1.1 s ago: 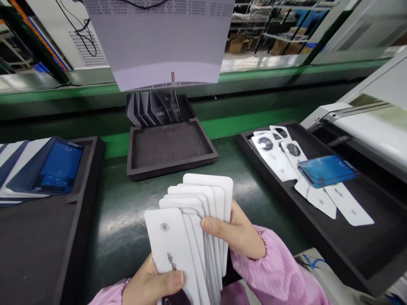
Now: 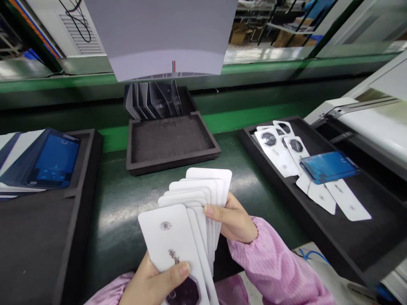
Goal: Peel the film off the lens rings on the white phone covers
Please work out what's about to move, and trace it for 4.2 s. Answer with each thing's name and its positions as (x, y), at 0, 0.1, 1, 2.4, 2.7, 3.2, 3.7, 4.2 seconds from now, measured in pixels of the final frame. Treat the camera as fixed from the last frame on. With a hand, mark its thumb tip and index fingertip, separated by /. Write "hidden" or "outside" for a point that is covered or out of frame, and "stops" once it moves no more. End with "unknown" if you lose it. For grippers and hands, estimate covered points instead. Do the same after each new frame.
stack of white phone covers: (187, 237) (187, 238) (194, 239) (185, 239) (184, 239) (183, 238) (181, 237) (182, 212)
left hand: (187, 260)/(188, 232) (187, 261)/(190, 232) (190, 272)/(199, 256) (188, 251)/(187, 235) (189, 249)/(190, 239) (187, 249)/(191, 241) (184, 242)/(175, 222) (191, 232)/(174, 206)
right hand: (204, 208)/(189, 186) (204, 207)/(188, 185) (224, 195)/(193, 182) (198, 202)/(187, 182) (196, 200)/(187, 185) (198, 203)/(186, 183) (169, 272)/(167, 237) (174, 226)/(176, 204)

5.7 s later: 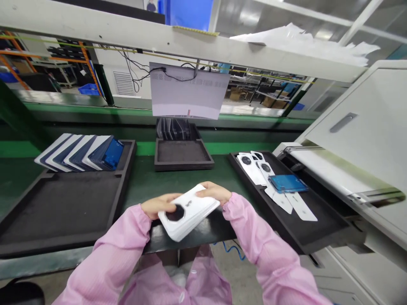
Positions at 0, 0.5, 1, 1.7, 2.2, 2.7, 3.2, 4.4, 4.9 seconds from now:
stack of white phone covers: (189, 212) (156, 184) (177, 183) (172, 181) (174, 179) (175, 179) (172, 181) (177, 177) (175, 178)
left hand: (176, 204)/(187, 201) (168, 186)/(167, 180) (173, 189)/(168, 174) (176, 192)/(177, 181) (173, 189)/(171, 178) (170, 185)/(169, 178) (167, 183)/(164, 177) (166, 181)/(160, 175) (166, 182)/(160, 175)
right hand: (197, 195)/(193, 194) (167, 190)/(165, 193) (179, 177)/(179, 169) (191, 176)/(189, 174) (186, 178)/(185, 177) (185, 181)/(183, 177) (183, 183)/(180, 181) (193, 174)/(190, 171) (191, 176)/(188, 172)

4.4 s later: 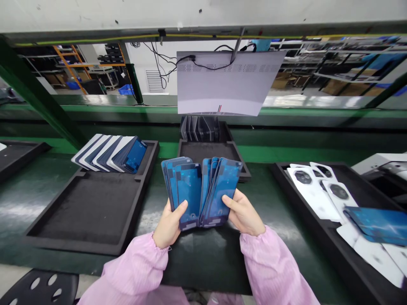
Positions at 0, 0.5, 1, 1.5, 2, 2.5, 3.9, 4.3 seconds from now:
stack of white phone covers: (200, 193) (198, 194) (198, 196) (198, 197) (200, 199) (203, 202) (203, 197) (187, 202)
left hand: (186, 199)/(180, 185) (185, 199)/(180, 185) (190, 202)/(183, 186) (189, 202)/(183, 186) (192, 204)/(191, 193) (196, 211)/(197, 195) (206, 219)/(181, 183) (209, 224)/(199, 196)
right hand: (222, 196)/(218, 188) (219, 198)/(215, 189) (217, 199)/(213, 191) (217, 199)/(214, 189) (214, 201)/(211, 189) (212, 204)/(210, 187) (198, 213)/(204, 196) (194, 232)/(198, 202)

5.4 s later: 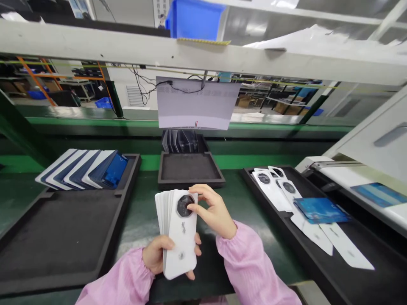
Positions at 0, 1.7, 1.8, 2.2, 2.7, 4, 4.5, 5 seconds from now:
stack of white phone covers: (176, 232) (179, 238) (179, 238) hidden hidden (182, 229) (185, 230) (183, 228)
white phone cover: (182, 234) (183, 232) (183, 232) hidden hidden hidden (197, 195) hidden
white phone cover: hidden hidden hidden hidden hidden (191, 228) (199, 231) (193, 229)
right hand: (189, 204)/(188, 193) (194, 241)/(192, 244) (194, 242)/(193, 243) (195, 238)/(195, 244) (198, 222)/(196, 209) (202, 194)/(204, 189) (205, 204)/(209, 201) (203, 218)/(203, 223)

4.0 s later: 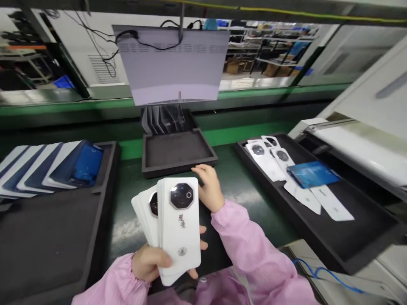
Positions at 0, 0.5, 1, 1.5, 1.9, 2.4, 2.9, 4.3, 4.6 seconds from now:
stack of white phone covers: (170, 229) (176, 225) (172, 225) (169, 225) (170, 225) (177, 228) (174, 226) (182, 227) (181, 226)
white phone cover: (181, 225) (191, 223) (184, 225) (180, 223) (181, 223) (188, 224) (189, 224) stops
left hand: (171, 268)/(196, 227) (186, 259)/(195, 225) (174, 264)/(195, 229) (168, 269)/(195, 236) (174, 264)/(196, 231) (181, 264)/(198, 224) (182, 263)/(195, 224) (177, 262)/(201, 231) (177, 261)/(201, 231)
right hand: (192, 181)/(193, 176) (195, 196)/(200, 191) (194, 212)/(194, 220) (189, 239)/(192, 245) (188, 224)/(191, 206) (191, 199)/(190, 182) (198, 191)/(200, 185) (203, 193)/(209, 182) (204, 191)/(210, 180)

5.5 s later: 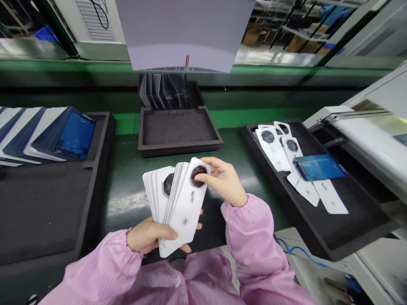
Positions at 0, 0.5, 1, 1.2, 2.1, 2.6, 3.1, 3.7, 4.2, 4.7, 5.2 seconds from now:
stack of white phone covers: (174, 206) (125, 189) (163, 203) (170, 204) (161, 203) (160, 203) (165, 206) (139, 195) (166, 205) (166, 206) (162, 205)
white phone cover: (189, 202) (190, 185) hidden hidden hidden hidden hidden hidden hidden hidden hidden
white phone cover: hidden (140, 183) (175, 204) (182, 204) (174, 203) (173, 202) (184, 197) (183, 193) hidden hidden hidden
left hand: (177, 238)/(196, 209) (137, 222)/(158, 177) (163, 237)/(186, 203) (170, 238)/(189, 206) (158, 244)/(187, 221) (159, 242)/(188, 221) (172, 243)/(191, 210) (144, 229)/(163, 182) (167, 241)/(188, 209) (161, 244)/(189, 211) (158, 245)/(186, 222)
right hand: (194, 177)/(197, 165) (198, 163)/(201, 157) (195, 169)/(197, 162) (192, 175)/(196, 170) (189, 215)/(184, 210) (188, 216)/(184, 211) (194, 177)/(202, 158) (185, 174)/(192, 171) (191, 176)/(194, 170) (191, 188)/(190, 194) (189, 215)/(184, 213)

